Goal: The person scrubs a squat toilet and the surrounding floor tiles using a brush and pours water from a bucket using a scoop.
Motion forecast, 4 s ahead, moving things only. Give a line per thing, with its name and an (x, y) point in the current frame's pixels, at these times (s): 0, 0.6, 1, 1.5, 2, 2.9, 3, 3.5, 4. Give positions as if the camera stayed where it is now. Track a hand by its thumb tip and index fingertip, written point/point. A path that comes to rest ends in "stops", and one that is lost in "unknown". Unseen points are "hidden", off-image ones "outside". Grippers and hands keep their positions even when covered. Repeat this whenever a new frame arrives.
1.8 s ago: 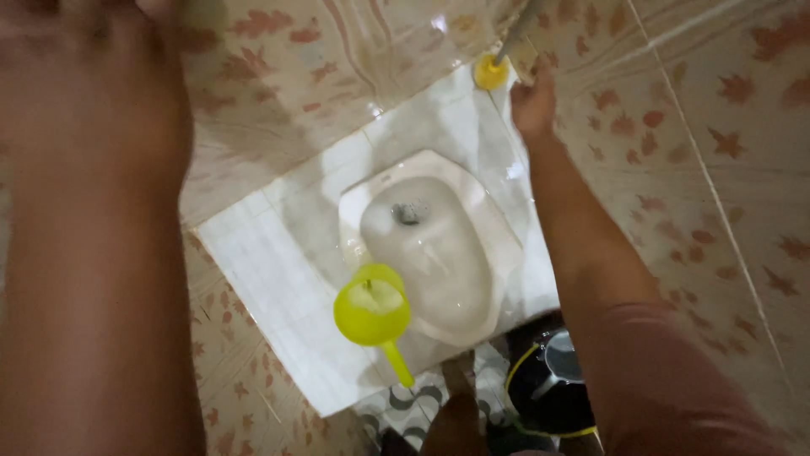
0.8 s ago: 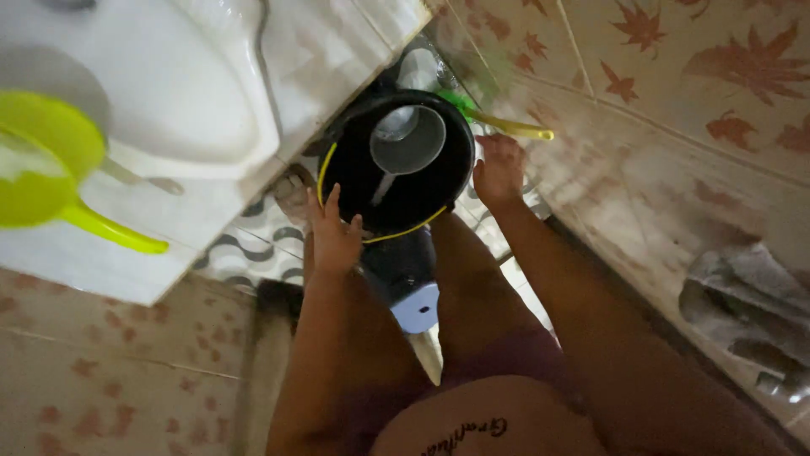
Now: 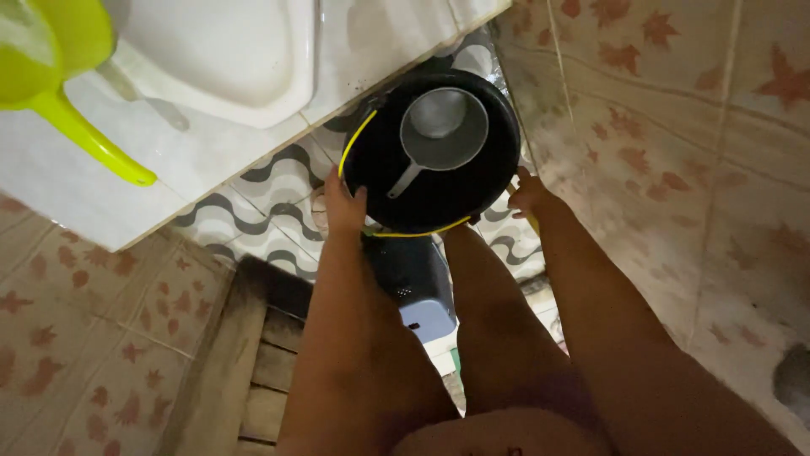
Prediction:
lime green plastic water scoop: (44, 53) (44, 53) (44, 53) (44, 53) (81, 120) (290, 267) (302, 260) (319, 219) (317, 179)
black bucket with yellow handle: (430, 152) (429, 187) (399, 108) (431, 62) stops
grey plastic water scoop: (443, 129) (436, 163) (410, 100) (376, 29) (376, 29) hidden hidden hidden hidden
green toilet brush with yellow handle: (529, 215) (540, 268) (488, 228) (471, 192) (468, 183) (475, 192) (481, 194) (461, 175) (386, 191)
left hand: (362, 188)/(337, 166) (344, 214)/(330, 191) (306, 111)/(287, 86) (205, 96)/(142, 65) (138, 132)/(153, 138) (358, 301)/(359, 304) (370, 296)/(369, 304) (394, 260)/(387, 260) (364, 230)/(364, 232)
right hand: (511, 206)/(511, 169) (531, 245)/(525, 208) (490, 209)/(490, 176) (478, 179)/(489, 143) (499, 210)/(511, 169) (517, 220)/(515, 174) (521, 224)/(518, 177) (510, 210)/(510, 170) (446, 206)/(426, 189)

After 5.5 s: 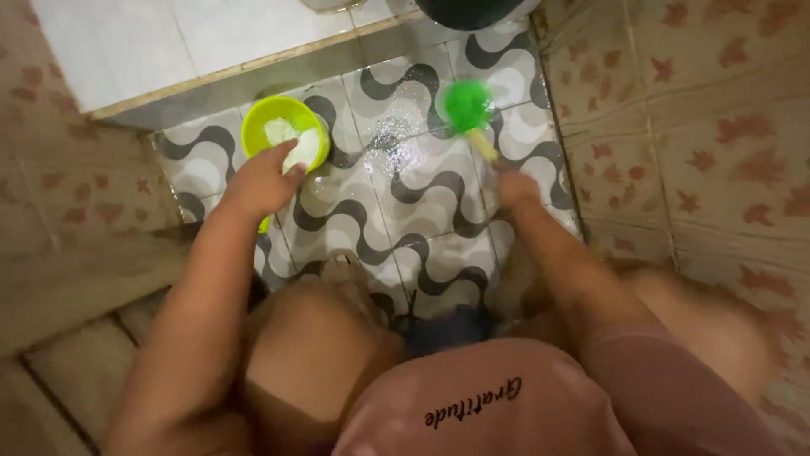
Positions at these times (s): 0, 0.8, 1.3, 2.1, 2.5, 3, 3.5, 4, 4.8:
lime green plastic water scoop: (283, 136) (300, 146) stops
green toilet brush with yellow handle: (476, 132) (425, 193) (424, 205) (461, 142) (506, 109) (445, 138) (414, 195) (412, 184) (407, 168)
left hand: (303, 170)/(293, 141) (403, 185)/(397, 150) (408, 197)/(394, 159) (404, 214)/(404, 175) (411, 211)/(405, 165) (403, 208)/(392, 167) (403, 204)/(389, 163) (392, 202)/(387, 166) (395, 205)/(384, 166)
right hand: (492, 200)/(493, 176) (471, 218)/(472, 212) (494, 223)/(497, 221) (516, 201)/(515, 193) (518, 178)/(517, 163) (497, 192)/(496, 186) (481, 201)/(469, 189) (480, 181)/(471, 174) (480, 164)/(462, 154)

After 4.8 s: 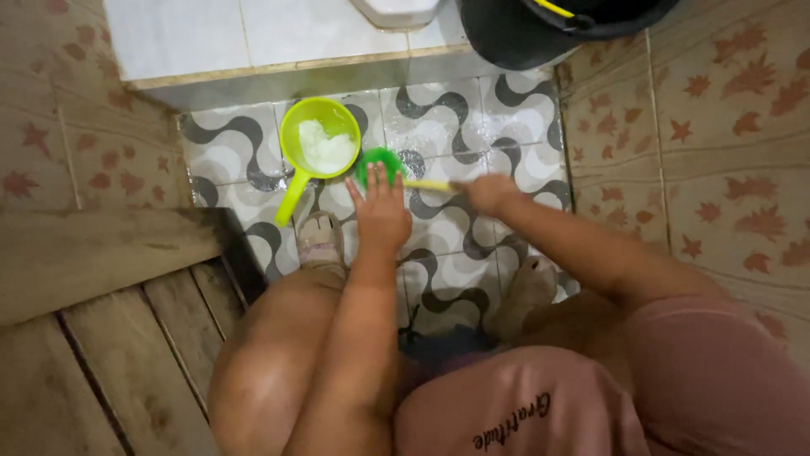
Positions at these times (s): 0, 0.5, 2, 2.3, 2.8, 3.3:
green toilet brush with yellow handle: (410, 181) (422, 180) (524, 187) (481, 205) (520, 196) (521, 182)
right hand: (479, 185)/(462, 174) (488, 195)/(487, 194) (525, 255)/(528, 238) (518, 255)/(520, 245) (517, 248)/(521, 225) (514, 233)/(513, 225)

